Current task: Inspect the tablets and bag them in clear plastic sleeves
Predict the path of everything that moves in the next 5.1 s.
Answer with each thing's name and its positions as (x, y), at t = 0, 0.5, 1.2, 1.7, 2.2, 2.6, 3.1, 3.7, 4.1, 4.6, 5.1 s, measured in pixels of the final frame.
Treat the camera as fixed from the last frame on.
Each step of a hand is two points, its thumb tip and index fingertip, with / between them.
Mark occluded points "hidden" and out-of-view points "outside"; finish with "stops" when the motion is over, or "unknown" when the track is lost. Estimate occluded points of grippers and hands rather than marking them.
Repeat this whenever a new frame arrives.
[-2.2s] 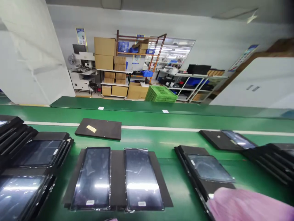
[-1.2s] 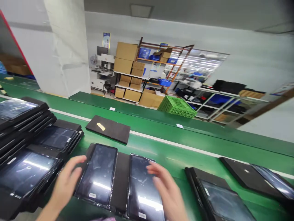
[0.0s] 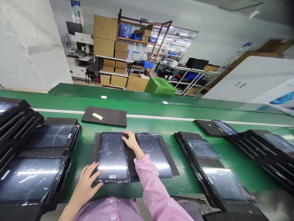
dark tablet in clear plastic film: (113, 156) (112, 157) (111, 152) (120, 145) (120, 153) (114, 157) (113, 157) (114, 156) (113, 156) (114, 160) (112, 157)
left hand: (99, 179)/(102, 170) (102, 181)/(103, 176) (96, 172)/(106, 168) unknown
right hand: (123, 137)/(123, 133) (124, 168)/(122, 155) (127, 144)/(126, 144) (131, 145)/(131, 149) (126, 168)/(124, 160) (113, 177)/(105, 190) (122, 134)/(120, 132) (134, 167)/(137, 171) (140, 185)/(142, 189) (107, 129)/(108, 130) (155, 137)/(155, 136)

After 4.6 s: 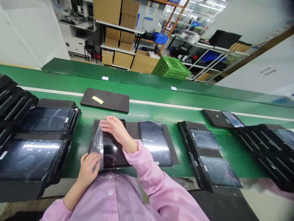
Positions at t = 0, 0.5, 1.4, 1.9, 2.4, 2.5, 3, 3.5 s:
dark tablet in clear plastic film: (113, 146) (112, 143) (111, 145) (107, 145) (102, 147) (115, 150) (118, 146) (114, 143)
dark tablet in clear plastic film: (155, 142) (155, 142) (158, 145) (171, 144) (171, 144) (171, 144) (171, 144) (162, 145)
left hand: (97, 160)/(102, 158) (101, 160)/(105, 157) (106, 143)/(93, 137) (104, 165)/(97, 168) (77, 148)/(69, 147) (98, 136)/(90, 132) (116, 129)/(111, 121) (123, 150)/(117, 139)
right hand: (106, 117)/(108, 117) (160, 126)/(159, 124) (157, 125)/(155, 122) (137, 123)/(137, 117) (127, 124)/(131, 106) (130, 140)/(123, 126) (122, 140)/(122, 141) (158, 123)/(157, 118)

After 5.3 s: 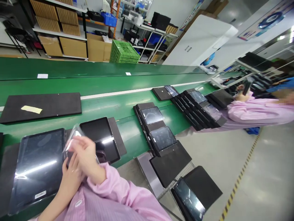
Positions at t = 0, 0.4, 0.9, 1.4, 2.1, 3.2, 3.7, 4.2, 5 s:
dark tablet in clear plastic film: (39, 168) (39, 168) (46, 164) (32, 181) (44, 152) (0, 200) (35, 176) (33, 179) (50, 177)
dark tablet in clear plastic film: (99, 142) (99, 144) (93, 148) (17, 183) outside hidden hidden hidden hidden
left hand: (88, 165)/(87, 154) (64, 162)/(52, 152) (42, 164)/(20, 162) unknown
right hand: (72, 142)/(74, 136) (114, 134)/(116, 131) (105, 141)/(112, 137) (64, 155)/(70, 149) (64, 149)/(66, 140) (39, 176)/(50, 168) (58, 154)/(63, 158) (55, 158)/(60, 158) unknown

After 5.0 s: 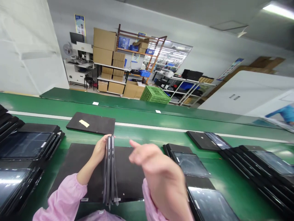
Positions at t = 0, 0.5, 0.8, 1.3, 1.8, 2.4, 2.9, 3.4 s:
dark tablet in clear plastic film: (113, 170) (112, 171) (114, 173) (114, 173) (114, 174) (117, 167) (112, 174) (106, 170)
dark tablet in clear plastic film: (108, 170) (107, 171) (109, 173) (110, 173) (109, 175) (112, 167) (107, 174) (101, 170)

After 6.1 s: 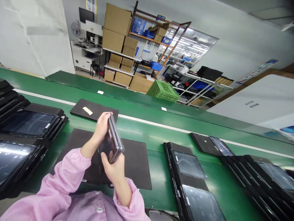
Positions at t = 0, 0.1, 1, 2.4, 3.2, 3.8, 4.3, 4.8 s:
dark tablet in clear plastic film: (116, 136) (116, 136) (113, 147) (103, 154) (108, 149) (107, 151) (105, 152) (105, 152)
dark tablet in clear plastic film: (110, 139) (110, 139) (108, 148) (98, 153) (103, 148) (103, 151) stops
left hand: (109, 114)/(112, 115) (109, 113)/(113, 115) (110, 117)/(113, 119) (104, 111)/(109, 116) (108, 116)/(114, 115) (108, 125)/(114, 116) (108, 131)/(114, 114) (111, 131)/(115, 116)

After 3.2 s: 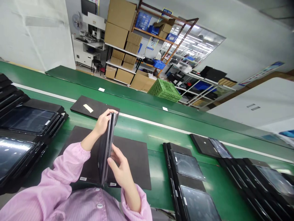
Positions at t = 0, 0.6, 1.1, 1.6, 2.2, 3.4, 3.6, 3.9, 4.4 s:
dark tablet in clear plastic film: (109, 149) (109, 152) (106, 153) (107, 153) (105, 159) (97, 164) (96, 156) (111, 145) (110, 146)
dark tablet in clear plastic film: (105, 149) (104, 151) (102, 152) (102, 152) (100, 158) (93, 163) (88, 157) hidden hidden
left hand: (111, 116)/(116, 114) (110, 125)/(117, 116) (110, 132)/(117, 113) (114, 132)/(117, 116) (110, 141)/(116, 123) (100, 143)/(106, 132) (88, 134)/(94, 120) (102, 159)/(104, 150) (103, 158)/(104, 152)
right hand: (108, 158)/(108, 142) (111, 143)/(112, 131) (109, 133)/(115, 114) (110, 132)/(115, 115) (109, 140)/(114, 124) (105, 140)/(104, 138) (109, 139)/(106, 142) (123, 141)/(121, 142) (99, 161)/(96, 163)

